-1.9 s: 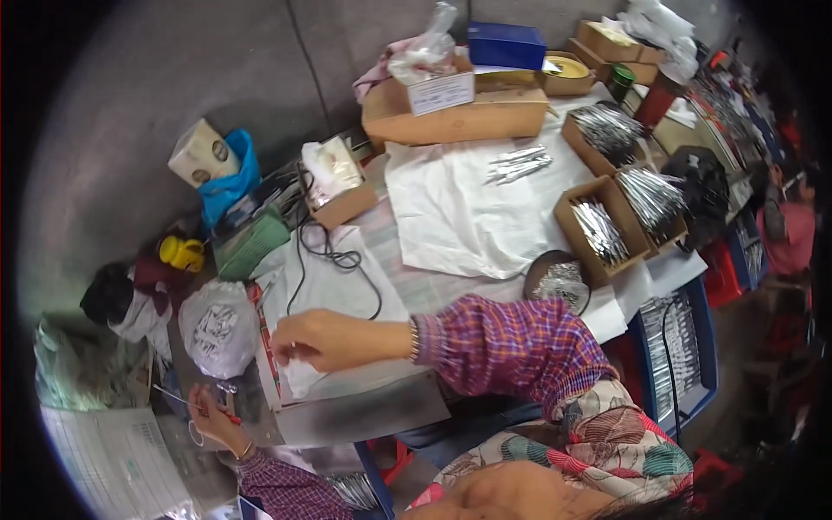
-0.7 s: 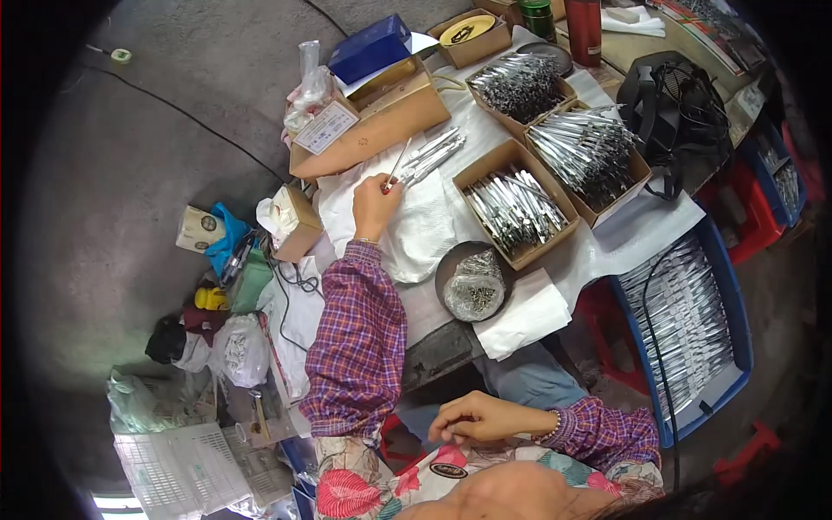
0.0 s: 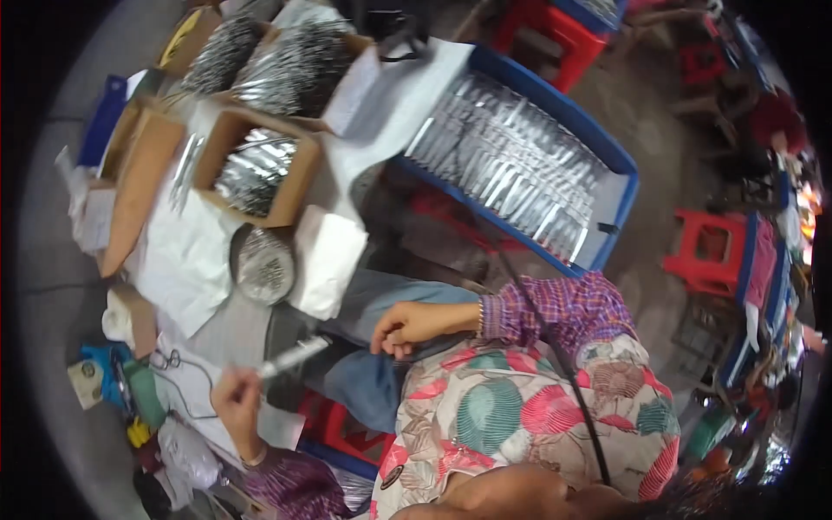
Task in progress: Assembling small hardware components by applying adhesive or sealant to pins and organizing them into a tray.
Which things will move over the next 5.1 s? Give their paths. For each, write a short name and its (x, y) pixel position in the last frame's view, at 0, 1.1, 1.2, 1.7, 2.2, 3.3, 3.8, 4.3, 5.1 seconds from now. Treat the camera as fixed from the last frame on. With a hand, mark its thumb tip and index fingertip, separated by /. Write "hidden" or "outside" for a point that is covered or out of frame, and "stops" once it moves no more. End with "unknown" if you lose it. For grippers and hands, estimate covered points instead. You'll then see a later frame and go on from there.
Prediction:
red-handled screwdriver: (263, 361) (332, 357) (340, 355) (364, 364) (382, 347) (375, 348) (372, 357) (376, 360) (392, 376)
slim metal part with white tip: (294, 356) (401, 344) (404, 340) (399, 341) (415, 341) (414, 319) (414, 317) (413, 316) (412, 307)
left hand: (252, 374)/(252, 373) (363, 366)/(364, 367) (369, 369)/(370, 369) (387, 372)/(391, 372) (404, 362)/(405, 364) (396, 360)/(398, 354) (391, 370)/(392, 365) (394, 374)/(393, 369) (401, 399)/(388, 376)
right hand: (388, 346)/(380, 355) (402, 350)/(392, 350) (403, 347)/(391, 347) (402, 355)/(392, 340) (416, 357)/(409, 344) (413, 334)/(404, 327) (412, 328)/(403, 322) (413, 328)/(404, 322) (412, 319)/(403, 311)

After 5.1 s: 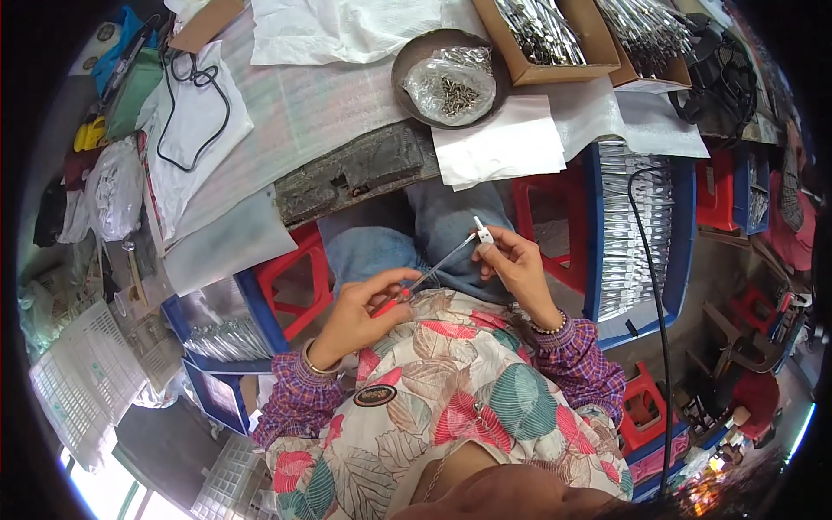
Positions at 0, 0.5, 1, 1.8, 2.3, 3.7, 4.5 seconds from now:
red-handled screwdriver: (420, 281) (427, 282) (432, 298) (428, 287) (430, 279) (418, 286) hidden
slim metal part with white tip: (487, 239) (490, 239) (490, 247) (488, 246) (492, 235) (470, 249) (641, 299)
left hand: (407, 309)/(415, 278) (409, 296)/(421, 277) (406, 294)/(433, 298) (413, 301)/(424, 285) (411, 293)/(430, 274) (403, 298)/(414, 284) unknown
right hand: (481, 249)/(473, 234) (484, 247)/(479, 233) (487, 256)/(488, 235) (485, 255)/(485, 236) (487, 244)/(487, 224) (465, 262)/(470, 251) (641, 294)/(640, 288)

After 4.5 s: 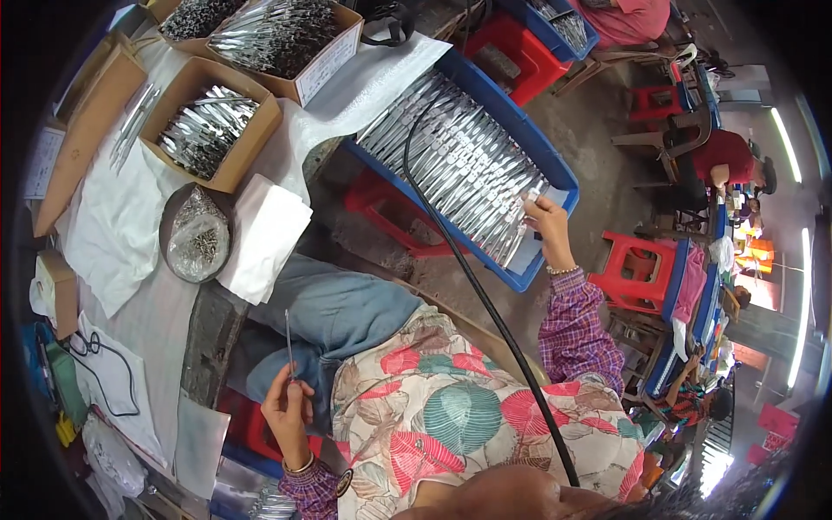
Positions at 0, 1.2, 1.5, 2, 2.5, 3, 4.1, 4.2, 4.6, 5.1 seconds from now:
red-handled screwdriver: hidden (291, 360) (290, 356) (277, 363) (110, 200) (100, 168) (301, 328) (311, 340) (328, 356) (329, 358)
slim metal part with white tip: (528, 208) (519, 244) (519, 242) hidden hidden hidden hidden hidden hidden hidden
slim metal part with white tip: hidden hidden hidden hidden hidden (124, 156) (348, 298) (353, 288) (353, 285) (355, 281)
right hand: (523, 205)/(519, 201) (521, 247)/(523, 234) (517, 241)/(520, 230) (457, 266)/(454, 268) (358, 342)/(346, 345) (376, 329)/(359, 338) (352, 305)/(342, 302) (355, 300)/(344, 292) (355, 297)/(346, 286) (357, 293)/(349, 283)

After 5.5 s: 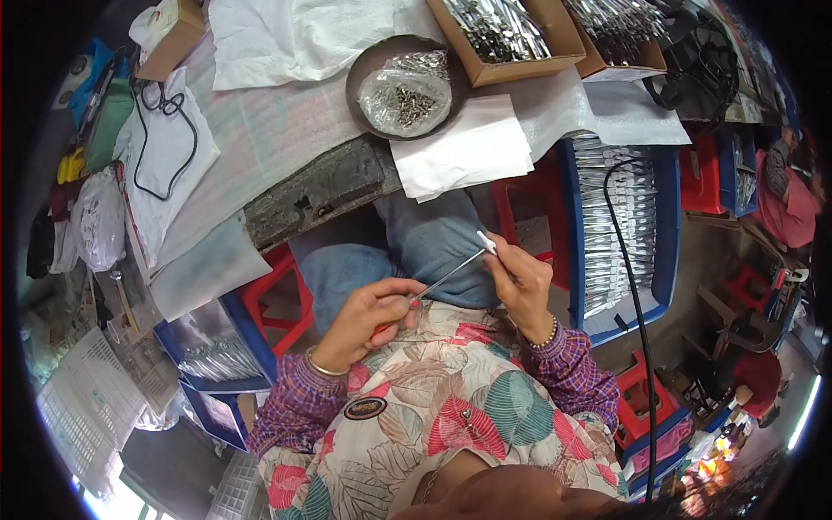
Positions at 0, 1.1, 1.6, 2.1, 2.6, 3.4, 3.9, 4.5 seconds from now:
red-handled screwdriver: (421, 294) (415, 291) (419, 293) (418, 305) (417, 302) (386, 273) (385, 287) (367, 313)
slim metal part with white tip: (491, 247) (480, 247) (478, 249) (477, 253) (472, 256) (466, 246) (563, 260) (627, 282)
left hand: (404, 304)/(420, 290) (403, 309)/(414, 288) (408, 310)/(417, 289) (400, 302)/(427, 303) (409, 313)/(418, 300) (385, 301)/(387, 286) (391, 304)/(387, 291) (377, 322)/(370, 305)
right hand: (486, 259)/(489, 238) (478, 259)/(476, 240) (476, 259)/(475, 241) (478, 262)/(477, 242) (472, 266)/(471, 249) (465, 257)/(457, 239) (564, 271)/(563, 259) (634, 281)/(634, 275)

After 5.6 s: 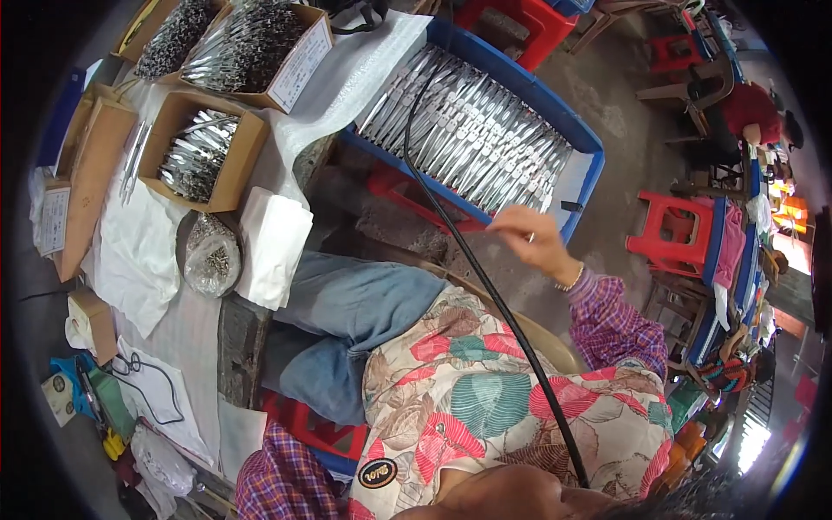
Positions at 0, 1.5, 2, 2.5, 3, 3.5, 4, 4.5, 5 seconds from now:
red-handled screwdriver: hidden (343, 407) (347, 402) (352, 397) (353, 394) (355, 393) (356, 390) stops
left hand: (321, 457)/(314, 451) (341, 385)/(343, 361) (347, 380)/(350, 357) (352, 377)/(360, 357) (353, 374)/(360, 350) (356, 373)/(361, 350) (354, 368)/(362, 348) (358, 370)/(362, 347) (360, 373)/(364, 346)
right hand: (502, 234)/(495, 226) (371, 327)/(361, 341) (373, 333)/(363, 349) (378, 337)/(375, 357) (377, 321)/(372, 342) (377, 323)/(371, 343) (382, 325)/(376, 346) (376, 310)/(368, 330) (378, 311)/(370, 331)

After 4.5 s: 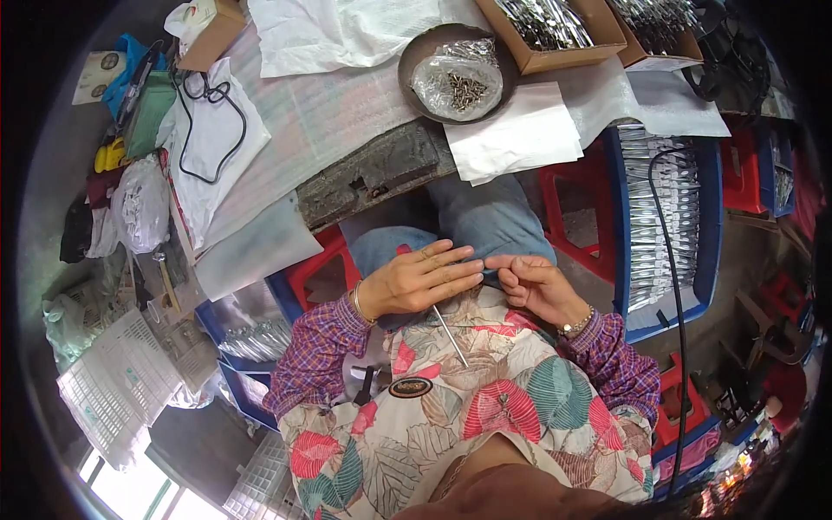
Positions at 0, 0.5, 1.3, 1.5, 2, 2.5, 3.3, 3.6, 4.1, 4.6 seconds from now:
red-handled screwdriver: (434, 305) (436, 307) (414, 277) (448, 265) (395, 62) outside outside (373, 170) (457, 251) (443, 226)
slim metal part with white tip: hidden hidden hidden hidden hidden outside outside (446, 209) (491, 261) (513, 247)
left hand: (451, 288)/(477, 274) (448, 292)/(478, 275) (455, 246)/(470, 222) (505, 231)/(528, 202) (450, 46)/(468, 40) outside outside (379, 186)/(388, 178) (457, 251)/(460, 244) (448, 243)/(452, 239)
right hand: (515, 258)/(485, 264) (515, 260)/(486, 266) (473, 280)/(453, 267) (425, 305)/(408, 263) (428, 296)/(420, 276) (452, 286)/(452, 276) (464, 267)/(448, 265) (495, 241)/(478, 242) (489, 261)/(477, 262) (502, 244)/(490, 239)

